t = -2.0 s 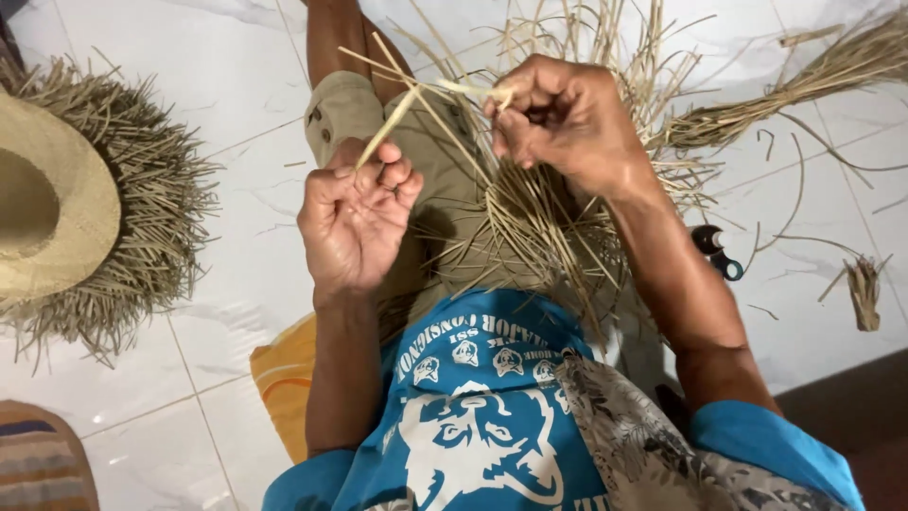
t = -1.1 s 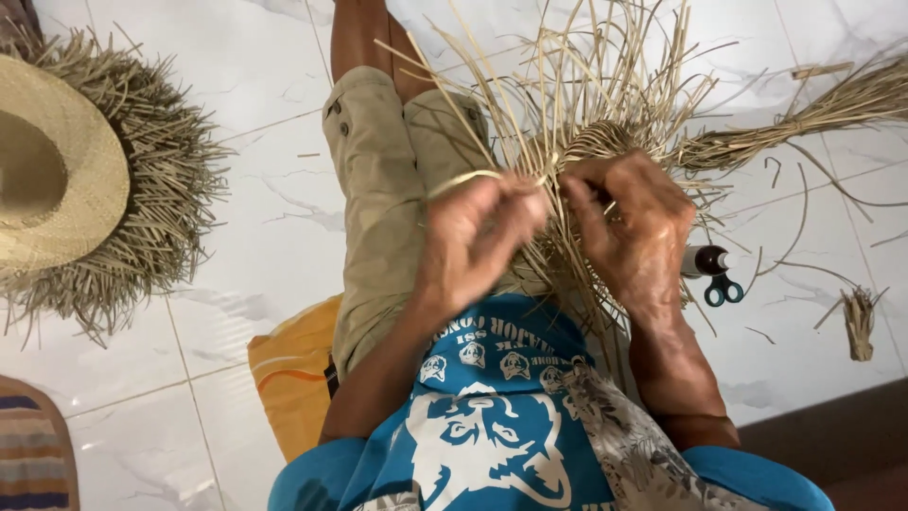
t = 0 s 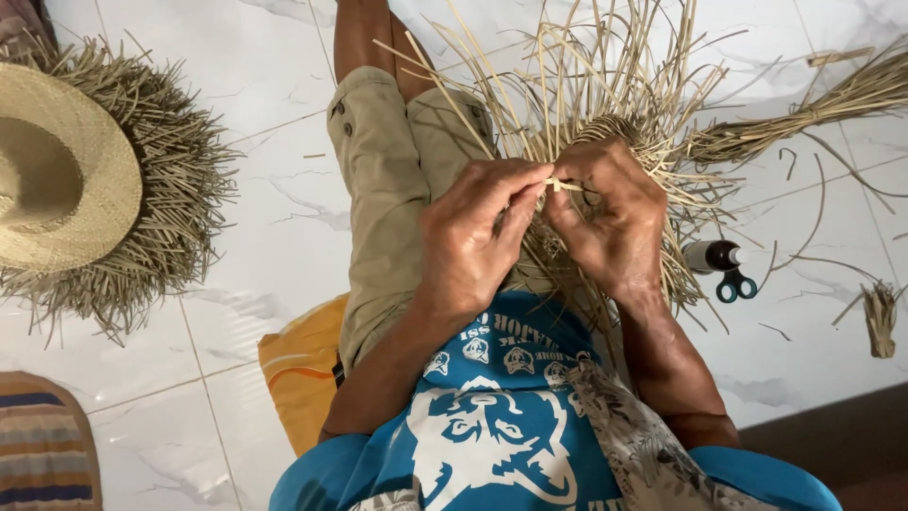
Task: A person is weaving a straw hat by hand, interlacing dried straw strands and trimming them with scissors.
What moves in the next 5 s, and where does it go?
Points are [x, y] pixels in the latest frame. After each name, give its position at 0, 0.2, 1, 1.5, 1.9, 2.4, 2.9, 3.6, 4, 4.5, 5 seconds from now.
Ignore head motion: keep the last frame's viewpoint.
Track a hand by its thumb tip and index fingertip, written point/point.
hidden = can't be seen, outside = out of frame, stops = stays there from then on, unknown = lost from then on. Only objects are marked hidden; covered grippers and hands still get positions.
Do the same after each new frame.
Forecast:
pale straw strand: [558, 185] [548, 184] [533, 187] [514, 192] [527, 198] [521, 212] [521, 200] [480, 197] [514, 199] [532, 188] [494, 211]
left hand: [535, 186]/[549, 163] [529, 184]/[545, 166] [524, 205]/[527, 197] [517, 205]/[511, 192] [516, 195]/[516, 192] [499, 219]/[503, 218] [473, 212]/[488, 207] [448, 187]/[471, 170] [498, 207]/[502, 215] [438, 227]/[437, 237] [485, 209]/[504, 212]
right hand: [558, 180]/[553, 173] [553, 183]/[562, 168] [556, 182]/[556, 179] [529, 200]/[529, 183] [547, 201]/[539, 197] [550, 197]/[540, 196] [552, 187]/[556, 190] [496, 222]/[480, 219] [534, 216]/[522, 169] [625, 143]/[629, 151] [514, 219]/[499, 219]

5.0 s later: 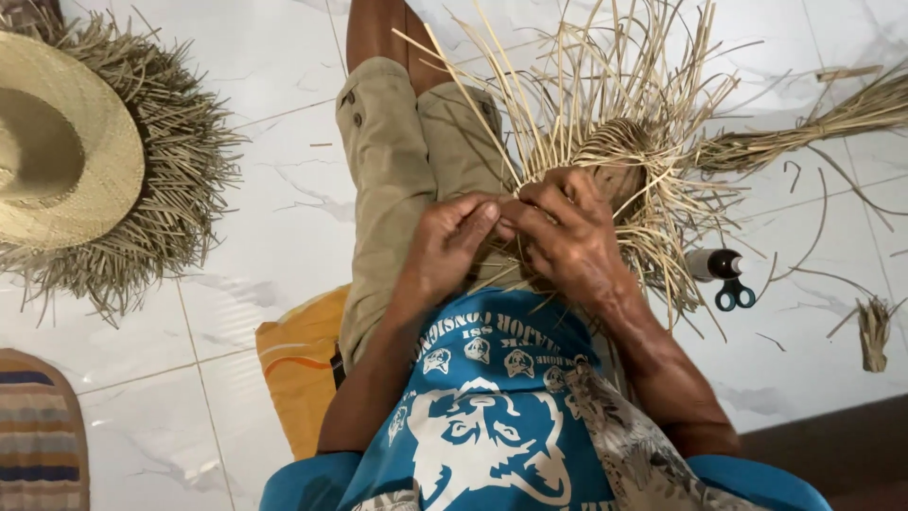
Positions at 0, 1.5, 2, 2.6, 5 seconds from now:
pale straw strand: [504, 210] [538, 179] [517, 237] [512, 237] [529, 236]
left hand: [495, 207]/[513, 212] [458, 225]/[460, 225] [503, 237]/[503, 235] [519, 241]/[529, 223] [507, 221]/[543, 220]
right hand: [523, 219]/[508, 218] [671, 155]/[657, 129] [536, 236]/[536, 238] [529, 242]/[517, 220] [549, 246]/[571, 237]

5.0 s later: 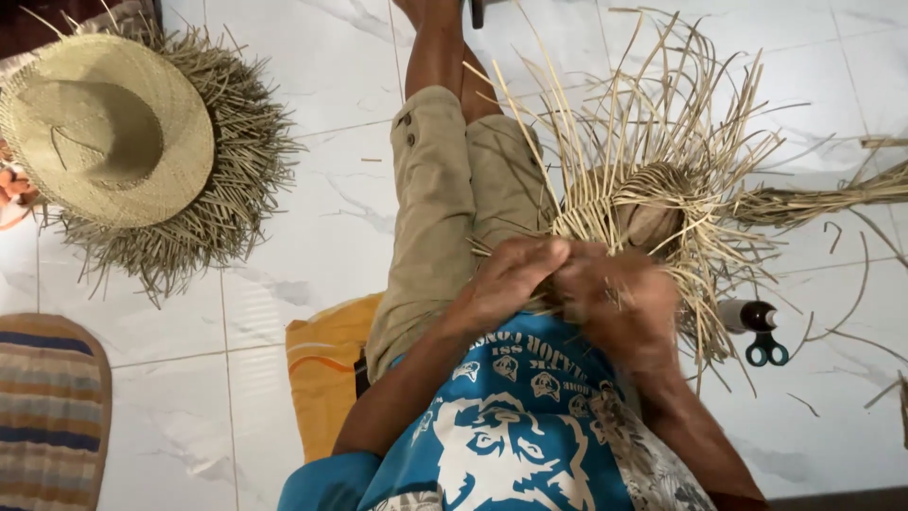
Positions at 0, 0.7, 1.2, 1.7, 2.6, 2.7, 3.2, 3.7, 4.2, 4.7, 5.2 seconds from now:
pale straw strand: [570, 258] [570, 246] [600, 245] [615, 211] [539, 208] [538, 199] [573, 208] [596, 206] hidden hidden hidden
left hand: [559, 239]/[591, 243] [542, 237]/[552, 218] [545, 233]/[561, 221] [497, 194]/[502, 186] [493, 192]/[499, 193] [482, 194]/[488, 190] [569, 218]/[565, 198] [574, 215]/[571, 210] [571, 210]/[569, 205] [559, 218]/[564, 205] [560, 214]/[563, 209]
right hand: [585, 272]/[608, 266] [603, 257]/[595, 251] [653, 260]/[645, 255] [751, 246]/[745, 259] [589, 224]/[590, 217] [585, 220]/[585, 215] [584, 217]/[578, 213] [633, 225]/[622, 218] [607, 255]/[601, 250] [577, 222]/[568, 204] [574, 211]/[581, 203]

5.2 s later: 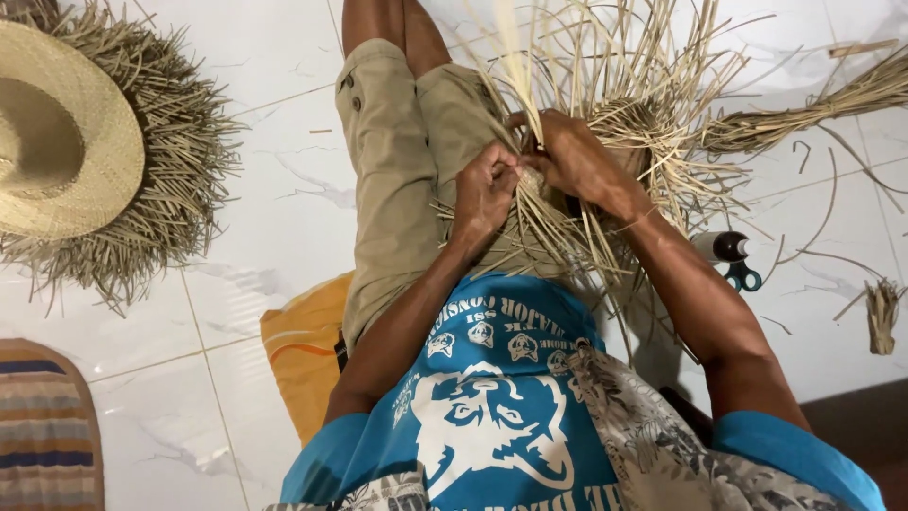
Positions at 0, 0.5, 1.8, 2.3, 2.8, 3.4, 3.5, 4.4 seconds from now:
left hand: [515, 173]/[517, 167] [511, 169]/[512, 155] [524, 169]/[519, 167] [526, 164]/[524, 163] [527, 158]/[527, 162] [528, 159]/[515, 168] [535, 159]/[517, 177] [523, 148]/[522, 167]
right hand: [529, 167]/[535, 158] [522, 163]/[524, 156] [521, 142]/[524, 141] [539, 167]/[534, 152] [537, 169]/[540, 168] [549, 164]/[541, 162] [544, 149]/[539, 151] [544, 126]/[560, 124]

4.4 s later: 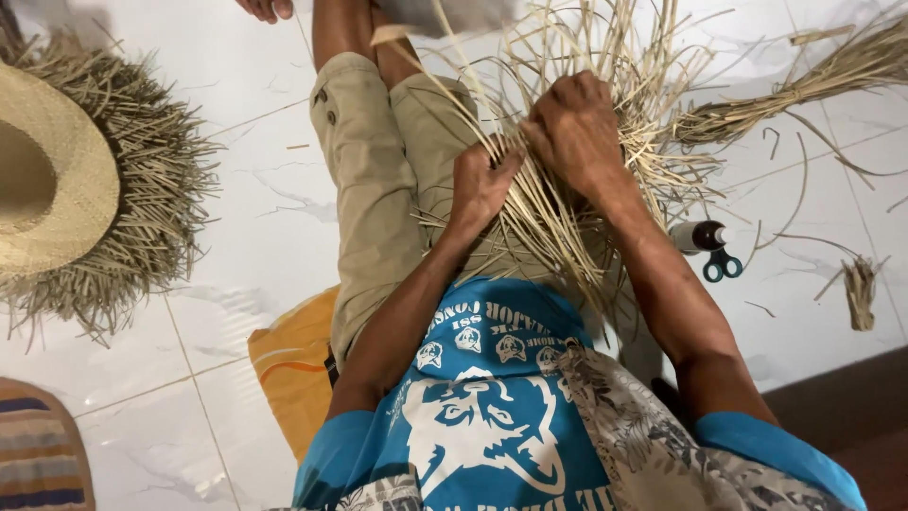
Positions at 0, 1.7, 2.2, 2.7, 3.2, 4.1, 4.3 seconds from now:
left hand: [505, 152]/[505, 170] [509, 168]/[487, 165] [521, 157]/[497, 183] [511, 134]/[483, 180] [480, 136]/[486, 152] [465, 157]/[472, 143] [554, 219]/[570, 180]
right hand: [524, 130]/[540, 127] [545, 300]/[557, 309] [805, 196]/[786, 212] [699, 146]/[694, 187] [775, 152]/[766, 139] [644, 170]/[635, 172] [611, 183]/[582, 195]

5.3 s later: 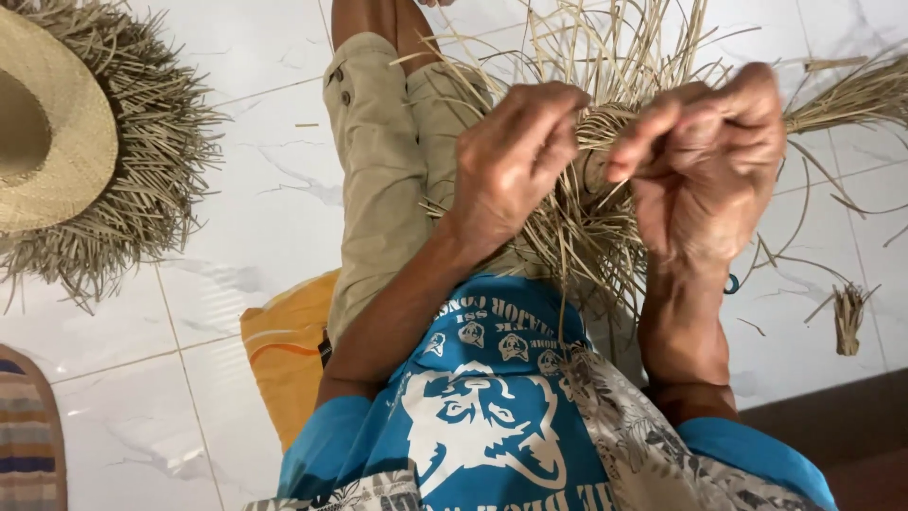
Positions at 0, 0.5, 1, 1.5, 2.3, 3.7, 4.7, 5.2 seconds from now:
long straw strand: [613, 111] [621, 116] [571, 137] [521, 157] [559, 165] [513, 122] [496, 154] [563, 186]
left hand: [567, 107]/[575, 101] [417, 110]/[424, 106] [388, 135]/[401, 129] [515, 122]/[540, 109] [545, 163]/[552, 157] [524, 151]/[523, 148] [379, 46]/[351, 5] [526, 160]/[534, 157]
right hand: [702, 100]/[716, 116] outside/[902, 152] unknown

